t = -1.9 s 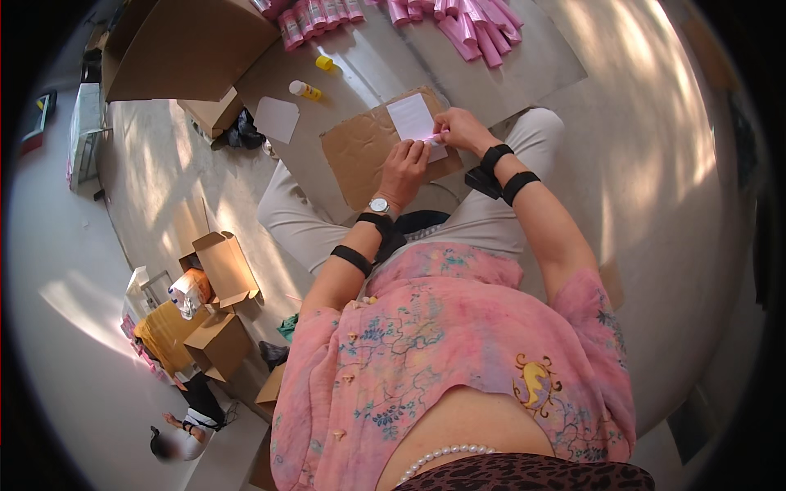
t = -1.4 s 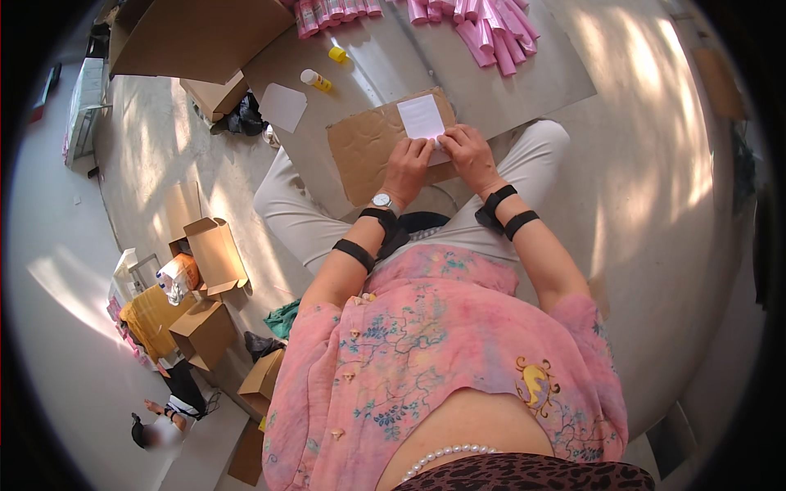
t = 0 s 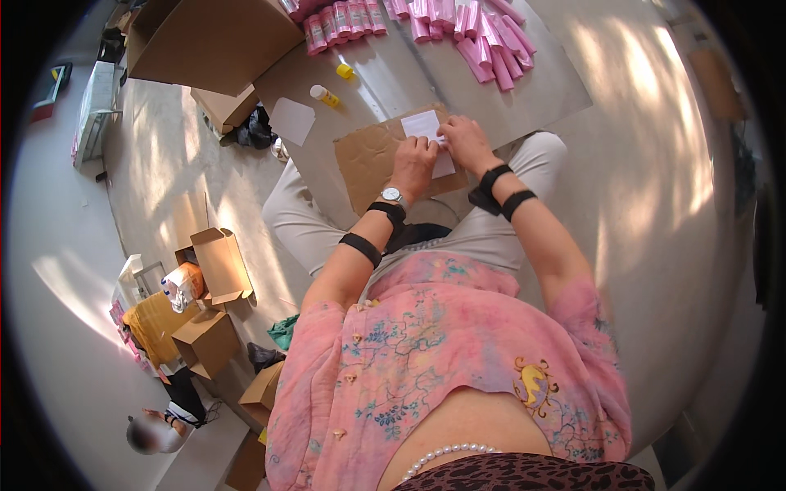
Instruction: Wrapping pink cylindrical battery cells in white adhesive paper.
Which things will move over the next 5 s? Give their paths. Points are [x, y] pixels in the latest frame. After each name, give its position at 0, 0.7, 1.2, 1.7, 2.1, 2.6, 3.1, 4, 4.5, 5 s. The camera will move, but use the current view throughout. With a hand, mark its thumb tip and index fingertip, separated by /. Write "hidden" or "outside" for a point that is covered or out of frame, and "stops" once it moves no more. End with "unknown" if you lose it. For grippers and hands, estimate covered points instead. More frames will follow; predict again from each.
pink cylindrical roll: [438, 141] [403, 105] [355, 76] [429, 67] [465, 71] [471, 85] [479, 85] [487, 86] [488, 86] [500, 88]
white paper label: [424, 128] [402, 107] [354, 79] [424, 50] [454, 56] [459, 69] [467, 68] [486, 69] [491, 73] [501, 76]
left hand: [430, 156]/[433, 149] [405, 115]/[400, 108] [367, 93]/[346, 76] [427, 98]/[430, 65] [452, 104]/[470, 62] [456, 115]/[477, 79] [458, 108]/[476, 79] [463, 95]/[478, 74] [475, 89]/[475, 83] [481, 92]/[489, 87]
right hand: [444, 140]/[440, 133] [442, 176]/[434, 157] [395, 124]/[390, 100] [445, 90]/[438, 58] [471, 100]/[470, 63] [475, 109]/[475, 73] [478, 103]/[479, 72] [489, 95]/[489, 67] [491, 90]/[489, 72] [505, 88]/[497, 76]

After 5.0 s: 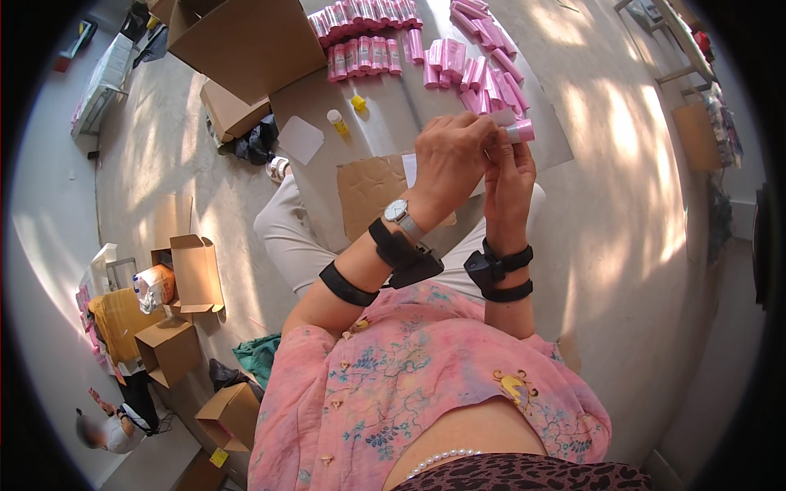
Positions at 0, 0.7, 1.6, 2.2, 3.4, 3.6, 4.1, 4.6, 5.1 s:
pink cylindrical roll: [501, 135] [497, 133] [500, 130] [509, 131] [475, 145] [475, 144] [463, 134] [434, 135] [415, 128]
white paper label: [504, 125] [501, 124] [502, 124] [514, 128] [473, 145] [473, 145] [462, 135] [433, 134] [414, 127]
left hand: [486, 137]/[493, 133] [485, 133]/[485, 129] [489, 128]/[483, 111] [488, 136]/[499, 126] [438, 166]/[461, 152] [435, 166]/[457, 154] [424, 160]/[440, 149] [407, 145]/[406, 127] [392, 114]/[395, 121]
right hand: [505, 136]/[499, 125] [500, 133]/[495, 123] [509, 129]/[500, 115] [550, 138]/[504, 118] [492, 134]/[466, 134] [495, 134]/[464, 134] [498, 129]/[463, 124] [441, 154]/[441, 131] [427, 146]/[420, 142]

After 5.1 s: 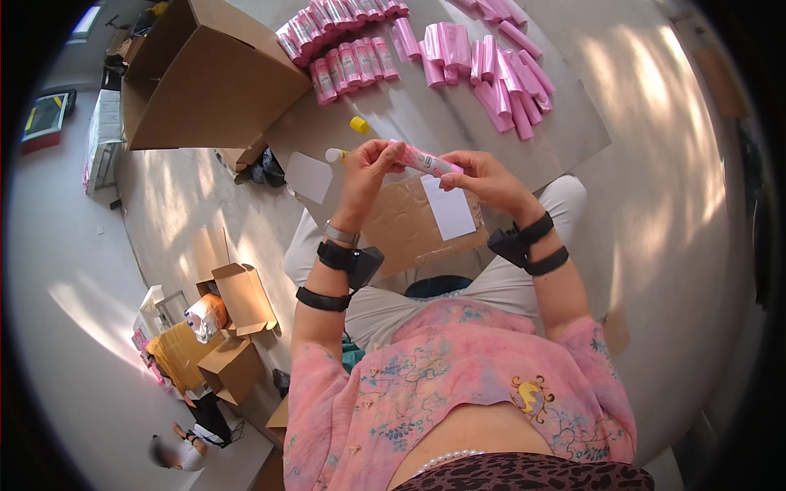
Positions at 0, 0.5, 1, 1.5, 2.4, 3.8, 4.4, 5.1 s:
pink cylindrical roll: [425, 161] [428, 150] [420, 138] [348, 86] [328, 75] stops
white paper label: [424, 161] [427, 149] [420, 138] [348, 85] [328, 75] stops
pink cylindrical roll: [408, 37] [408, 37] [408, 37] [408, 37] [406, 33] [471, 184] [417, 214] [384, 232]
left hand: [396, 145]/[401, 148] [401, 134]/[405, 140] [398, 118]/[398, 123] [352, 85]/[339, 83] [415, 47]/[398, 45] [449, 202]/[446, 190] [418, 220]/[397, 214] [393, 246]/[385, 221]
right hand: [443, 176]/[435, 167] [444, 161]/[434, 161] [435, 155]/[427, 152] [426, 145]/[434, 133] [459, 160]/[461, 146] [467, 190]/[464, 174] [414, 225]/[428, 197] [422, 203]/[418, 187]

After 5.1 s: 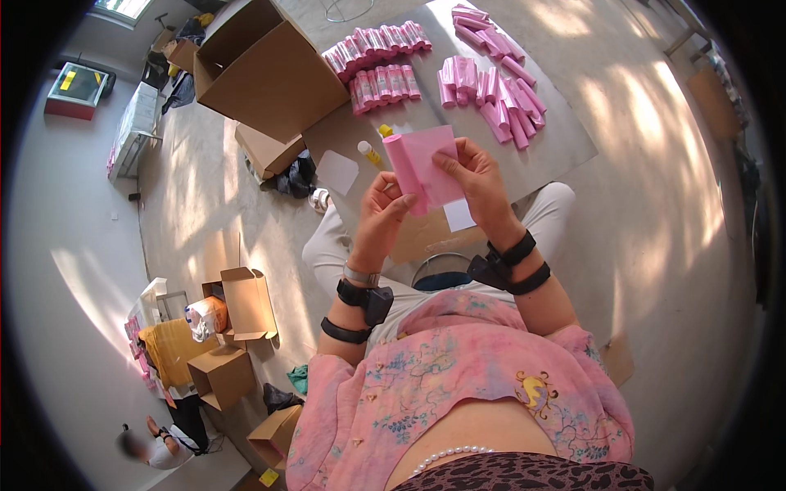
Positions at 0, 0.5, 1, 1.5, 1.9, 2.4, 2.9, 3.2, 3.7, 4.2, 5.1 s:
pink cylindrical roll: [407, 173] [409, 164] [424, 169] [429, 167] [430, 168] [431, 175] [450, 191] [455, 203] [458, 214] [458, 211] [460, 205]
left hand: [412, 195]/[406, 179] [417, 186]/[406, 166] [412, 190]/[418, 153] [422, 179]/[429, 158] [417, 174]/[427, 158] [421, 182]/[424, 162] [432, 193]/[440, 184] [444, 207]/[449, 197] [450, 223]/[450, 214] [446, 218]/[446, 210] [448, 215]/[448, 205]
right hand: [436, 159]/[434, 151] [435, 162]/[434, 153] [451, 161]/[442, 139] [451, 164]/[449, 154] [454, 167]/[448, 153] [458, 164]/[451, 154] [469, 191]/[463, 177] [479, 196]/[471, 193] [474, 215]/[469, 208] [474, 211]/[469, 204] [476, 206]/[471, 197]

